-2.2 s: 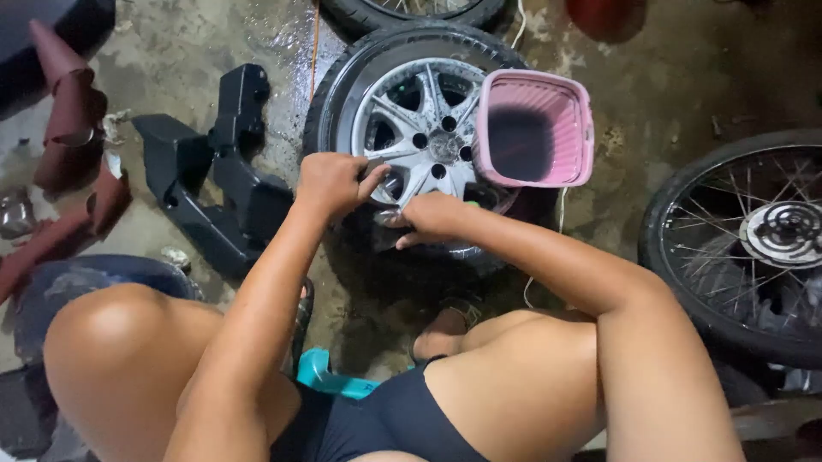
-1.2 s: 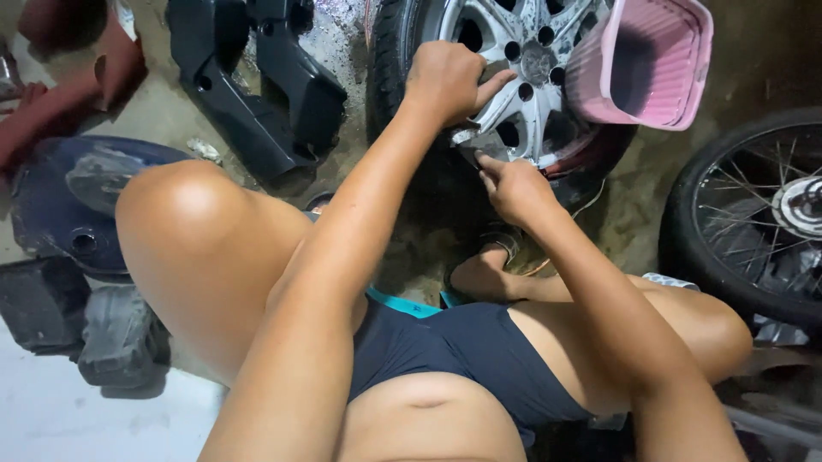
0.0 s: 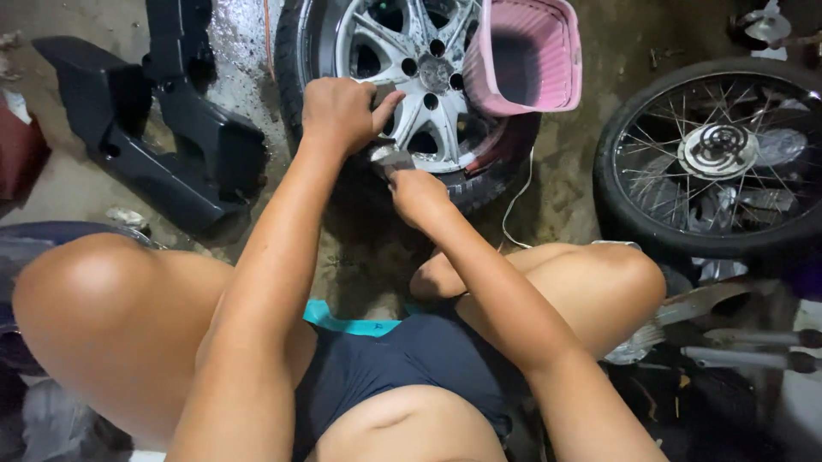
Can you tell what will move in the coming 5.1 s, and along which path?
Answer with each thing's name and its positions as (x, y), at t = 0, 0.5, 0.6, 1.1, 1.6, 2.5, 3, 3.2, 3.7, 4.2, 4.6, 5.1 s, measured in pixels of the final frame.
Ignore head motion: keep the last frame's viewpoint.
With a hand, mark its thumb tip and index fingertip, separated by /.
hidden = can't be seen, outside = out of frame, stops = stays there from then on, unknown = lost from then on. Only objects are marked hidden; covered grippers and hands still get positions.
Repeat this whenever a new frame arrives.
curved metal bracket with rod: (380, 128) (382, 125) (380, 124) (377, 127) (377, 123) (375, 127) (373, 128) (375, 127) (355, 118) (263, 72) (267, 83) (265, 87)
green-handled metal scraper: (399, 169) (396, 166) (392, 166) (397, 168) (398, 165) (401, 167) (393, 164) (393, 171) (389, 161) (322, 105) (318, 112) (320, 130)
left hand: (401, 93)/(358, 118) (401, 95)/(362, 115) (401, 96)/(362, 111) (405, 92)/(361, 118) (404, 92)/(364, 116) (405, 93)/(365, 116) (405, 89)/(363, 110) (403, 87)/(363, 99) (362, 86)/(337, 96) (238, 36)/(227, 86) (280, 82)/(257, 82) (287, 76)/(265, 85)
right hand: (394, 184)/(398, 192) (388, 182)/(393, 184) (386, 183)/(393, 184) (388, 182)/(394, 185) (388, 180)/(399, 183) (395, 184)/(394, 181) (384, 179)/(388, 185) (380, 184)/(380, 157) (382, 180)/(380, 152) (326, 140)/(321, 93) (326, 133)/(318, 94) (329, 152)/(320, 123)

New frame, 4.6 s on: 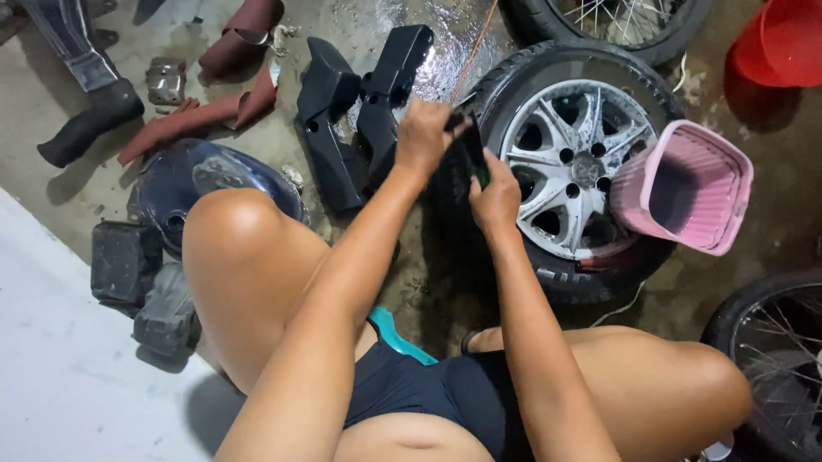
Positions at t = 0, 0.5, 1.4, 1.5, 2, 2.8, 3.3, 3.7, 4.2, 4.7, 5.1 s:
curved metal bracket with rod: (455, 124) (453, 127) (473, 184) (476, 184) (476, 183) (479, 194) (481, 196) (482, 192) (473, 184) (479, 183) (483, 188)
green-handled metal scraper: (478, 160) (470, 174) (502, 252) (491, 252) (471, 236) (472, 239) (472, 238) (472, 233) (469, 219) stops
left hand: (464, 127)/(448, 121) (474, 125)/(454, 126) (500, 167)/(473, 166) (505, 168)/(475, 164) (491, 165)/(466, 168) (499, 192)/(473, 176) (502, 195)/(475, 181) (503, 186)/(470, 175) (490, 168)/(455, 162) (497, 162)/(462, 161) (512, 166)/(474, 163)
right hand: (475, 179)/(485, 147) (468, 195)/(473, 169) (490, 271)/(494, 241) (486, 271)/(486, 239) (466, 252)/(470, 230) (463, 253)/(468, 234) (464, 253)/(469, 235) (464, 249)/(469, 227) (461, 235)/(465, 215) (464, 232)/(468, 212) (465, 240)/(469, 219)

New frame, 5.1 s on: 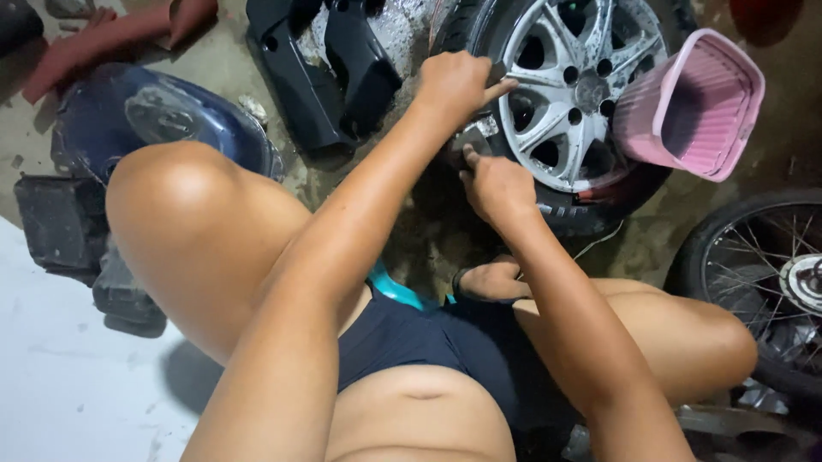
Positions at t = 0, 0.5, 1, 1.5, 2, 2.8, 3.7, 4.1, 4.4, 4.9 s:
curved metal bracket with rod: (483, 112) (487, 109) (459, 127) (475, 145) (461, 157) (473, 178) (464, 170) (460, 171) (458, 175) (456, 178)
green-handled metal scraper: (471, 153) (472, 148) (505, 168) (526, 211) (507, 213) (496, 204) (501, 192) stops
left hand: (518, 84)/(473, 82) (519, 76)/(474, 79) (481, 55)/(443, 92) (485, 139)/(457, 109) (444, 135)/(438, 137) (470, 188)/(453, 174) (456, 184)/(442, 170) (451, 190)/(439, 175) stops
right hand: (465, 174)/(467, 150) (465, 169)/(469, 143) (501, 185)/(507, 159) (525, 212)/(520, 201) (510, 218)/(499, 211) (489, 219)/(491, 195) (497, 204)/(498, 186) (493, 198)/(494, 184) (493, 198)/(495, 184) (491, 204)/(493, 189)

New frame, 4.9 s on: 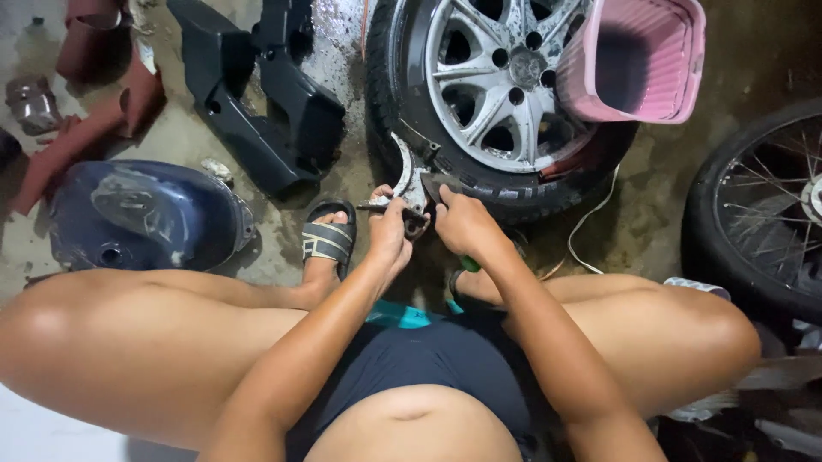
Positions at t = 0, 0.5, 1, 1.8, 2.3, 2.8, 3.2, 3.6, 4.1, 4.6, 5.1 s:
curved metal bracket with rod: (411, 187) (404, 192) (399, 181) (398, 185) (400, 186) (393, 157) (389, 147) stops
green-handled metal scraper: (444, 194) (437, 195) (441, 195) (443, 197) (438, 198) (451, 171) (442, 163) stops
left hand: (408, 204)/(392, 191) (402, 210)/(387, 201) (390, 196)/(378, 191) (390, 197)/(383, 191) (388, 203)/(384, 197) (379, 167)/(373, 163) (380, 161)/(377, 152) stops
right hand: (440, 207)/(445, 191) (432, 212)/(434, 193) (439, 211)/(441, 189) (441, 208)/(444, 191) (427, 220)/(437, 200) (448, 187)/(451, 162) (444, 180)/(441, 155) (439, 177)/(438, 152) (438, 177)/(435, 152) (440, 181)/(436, 158) (439, 183)/(435, 161)

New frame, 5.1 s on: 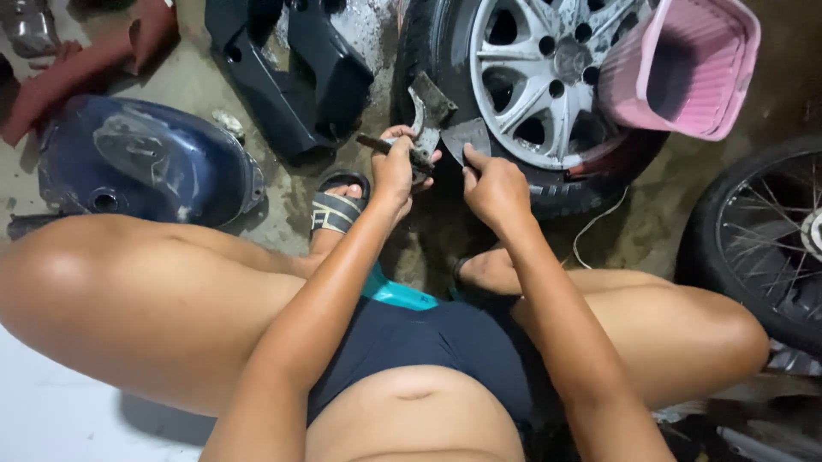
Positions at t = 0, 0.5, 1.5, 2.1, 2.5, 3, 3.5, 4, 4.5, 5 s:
green-handled metal scraper: (470, 150) (465, 160) (495, 156) (472, 154) (462, 168) (451, 160) (443, 148) (442, 150) (442, 141) (436, 147)
left hand: (412, 143)/(413, 133) (413, 143)/(414, 132) (421, 131)/(419, 114) (420, 106)/(417, 117) (413, 107)/(413, 124) (408, 105)/(415, 117) (396, 105)/(416, 116) (396, 106)/(415, 116) (394, 112)/(413, 120) (393, 115)/(412, 121)
right hand: (469, 171)/(467, 148) (462, 180)/(460, 157) (481, 177)/(514, 129) (477, 159)/(469, 153) (465, 176)/(465, 160) (455, 175)/(449, 155) (450, 166)/(444, 146) (444, 169)/(442, 156) (447, 159)/(445, 140) (449, 164)/(444, 138)

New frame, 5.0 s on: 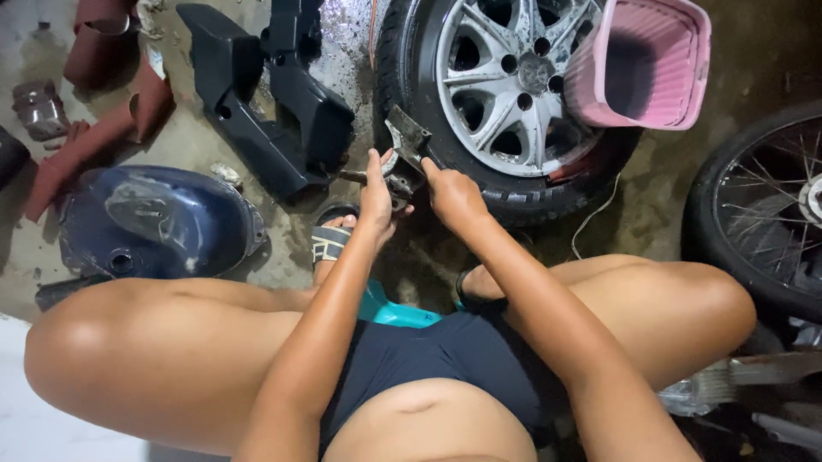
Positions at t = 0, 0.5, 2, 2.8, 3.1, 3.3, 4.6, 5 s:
right hand: (433, 186)/(425, 162) (435, 193)/(428, 172) (416, 173)/(414, 156) (424, 178)/(419, 160) (423, 172)/(417, 155) (423, 175)/(417, 157) (422, 170)/(415, 157) (419, 180)/(414, 164)

